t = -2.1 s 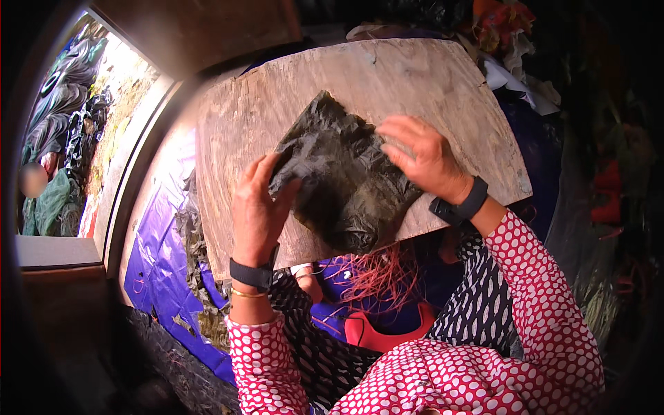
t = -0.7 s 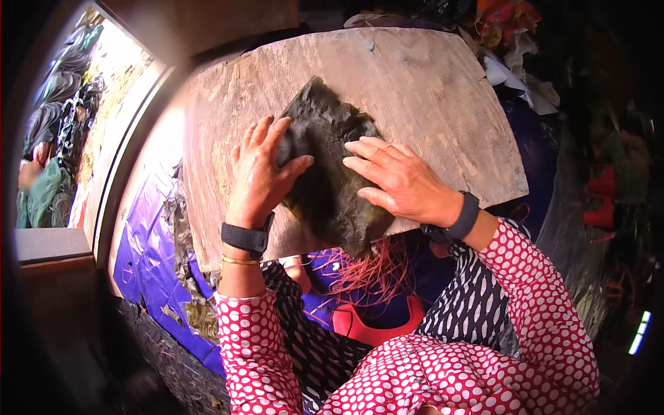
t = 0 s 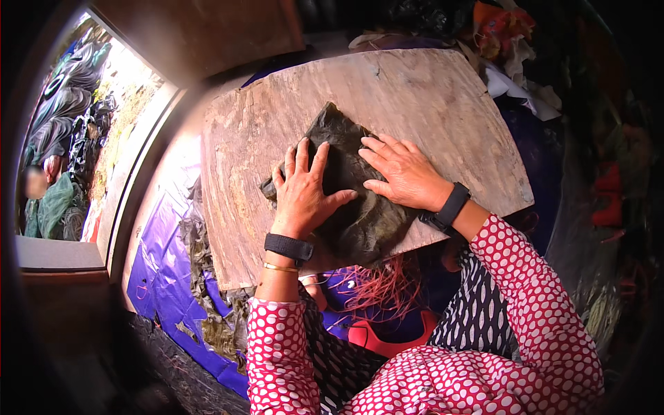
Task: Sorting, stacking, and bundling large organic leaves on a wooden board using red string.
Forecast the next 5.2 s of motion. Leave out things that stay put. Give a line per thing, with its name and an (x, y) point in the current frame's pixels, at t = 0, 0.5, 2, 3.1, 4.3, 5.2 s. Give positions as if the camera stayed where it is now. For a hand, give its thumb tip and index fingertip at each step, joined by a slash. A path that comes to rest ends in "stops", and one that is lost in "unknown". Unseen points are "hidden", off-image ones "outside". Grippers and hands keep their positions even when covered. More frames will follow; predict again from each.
piece of red string: hidden hidden hidden (401, 295) (351, 258) (314, 245)
left hand: (350, 195)/(324, 144) (349, 186)/(335, 136) (313, 183)/(304, 157) (376, 235)/(378, 223) (353, 260)/(352, 269) (301, 249)/(295, 252)
right hand: (371, 184)/(366, 151) (367, 207)/(358, 175) (374, 282)/(377, 282) (397, 296)/(396, 292) (422, 182)/(427, 178) (395, 158)/(399, 153)

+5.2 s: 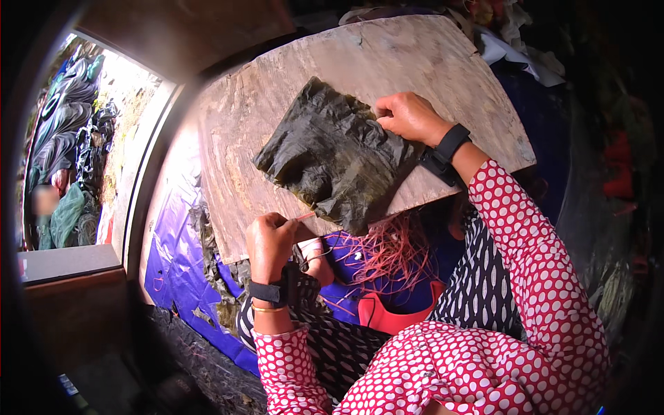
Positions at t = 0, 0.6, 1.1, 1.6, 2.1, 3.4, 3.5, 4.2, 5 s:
stack of dark green leaves: (337, 156) (321, 152) (318, 148) (315, 149) (315, 149) (330, 157) stops
piece of red string: (305, 216) (280, 199) (265, 187) (375, 121) (271, 166) (368, 157) (375, 161) (253, 155) (328, 132)
left hand: (293, 221)/(289, 225) (272, 201)/(265, 208) (247, 187)/(243, 192) (253, 167)/(247, 173) (246, 153)/(253, 148) (296, 189)/(294, 182) (301, 195)/(298, 190) (275, 163)/(280, 156) (318, 146)/(318, 139)
right hand: (384, 119)/(388, 115) (379, 111)/(385, 106) (381, 131)/(386, 127) (388, 112)/(393, 110) (376, 87)/(361, 88) (379, 147)/(376, 146) (392, 151)/(387, 152) (405, 85)/(397, 93) (342, 139)/(336, 133)

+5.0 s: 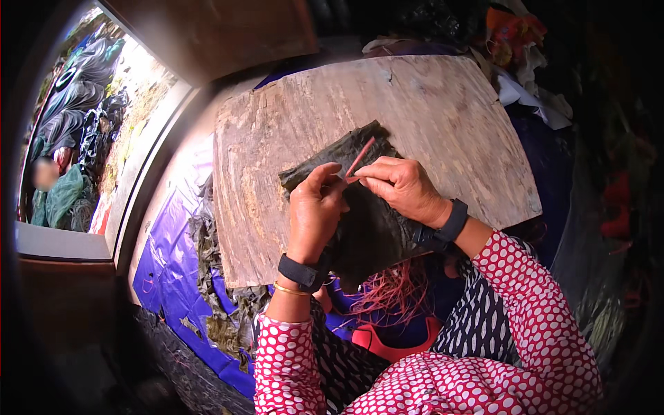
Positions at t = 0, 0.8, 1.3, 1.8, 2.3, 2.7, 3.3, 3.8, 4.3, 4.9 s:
piece of red string: (353, 171) (355, 180) (352, 197) (356, 182) (363, 177) (365, 174) (362, 173) (354, 185) (358, 189) (352, 196)
left hand: (341, 184)/(342, 177) (349, 185)/(352, 181) (346, 190)/(349, 186) (358, 189)/(355, 187) (352, 195)/(354, 192) (355, 198)/(359, 189) (363, 200)/(363, 191) (358, 194)/(357, 189) stops
right hand: (366, 181)/(360, 174) (360, 177)/(353, 174) (362, 190)/(358, 183) (361, 175)/(350, 188) (368, 177)/(364, 172) (367, 183)/(365, 181) (365, 180)/(357, 175) (363, 193)/(352, 172) (365, 186)/(360, 187) (363, 187)/(356, 187)

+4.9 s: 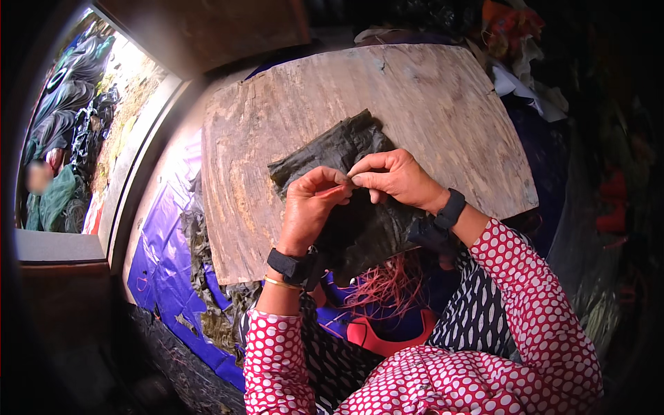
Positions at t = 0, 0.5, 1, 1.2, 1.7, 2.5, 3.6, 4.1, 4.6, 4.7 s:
stack of dark green leaves: (353, 194) (353, 194) (353, 194) (353, 194) (353, 194) (353, 194) (370, 206) (347, 185) (359, 193) (369, 191)
piece of red string: (344, 187) (354, 193) (351, 188) (350, 186) (352, 189) (359, 189) (355, 183) (343, 173) (353, 179) (362, 176)
right hand: (356, 178)/(349, 178) (358, 185)/(356, 186) (356, 186)/(360, 184) (356, 185)/(360, 183) (362, 187)/(366, 185) (378, 177)/(375, 174) (415, 218)/(415, 209) (389, 227)/(385, 219) (412, 209)/(415, 192) (414, 210)/(415, 195)

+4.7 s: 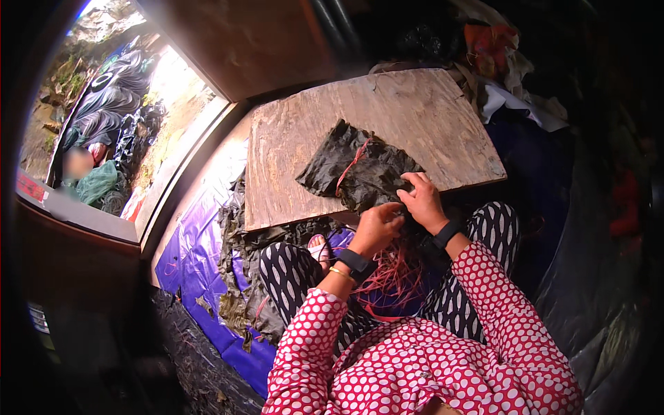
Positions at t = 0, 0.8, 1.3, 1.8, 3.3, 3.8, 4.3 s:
left hand: (395, 214)/(393, 206) (320, 172)/(312, 162) (342, 200)/(335, 164) (355, 209)/(343, 166) (367, 179)/(360, 143) (365, 164)/(360, 140) (363, 168)/(353, 139)
right hand: (399, 190)/(400, 179) (396, 163)/(393, 152) (387, 193)/(384, 175) (372, 214)/(370, 200) (373, 163)/(372, 145) (374, 167)/(375, 147) (384, 162)/(388, 138)

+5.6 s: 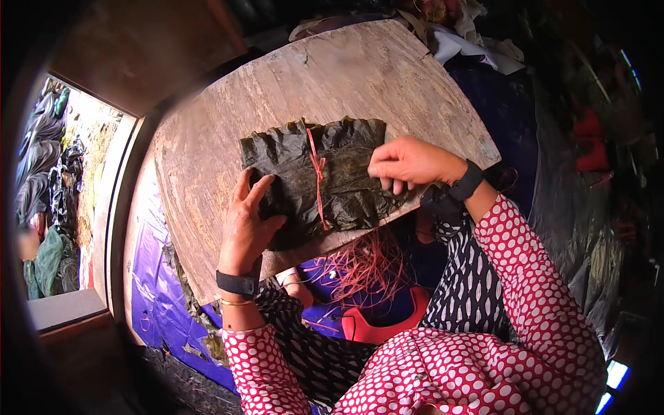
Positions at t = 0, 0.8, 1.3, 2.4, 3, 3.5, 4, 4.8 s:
left hand: (277, 219)/(268, 179) (255, 209)/(243, 178) (375, 210)/(365, 204) (395, 207)/(394, 193) (394, 210)/(395, 202) (286, 177)/(286, 164) (260, 194)/(237, 183) (257, 189)/(242, 173)
right hand: (372, 170)/(376, 178) (383, 172)/(385, 170) (378, 155)/(381, 152) (367, 138)/(377, 140) (361, 123)/(366, 125) (347, 142)/(337, 139) (355, 132)/(344, 129) (375, 155)/(390, 158)

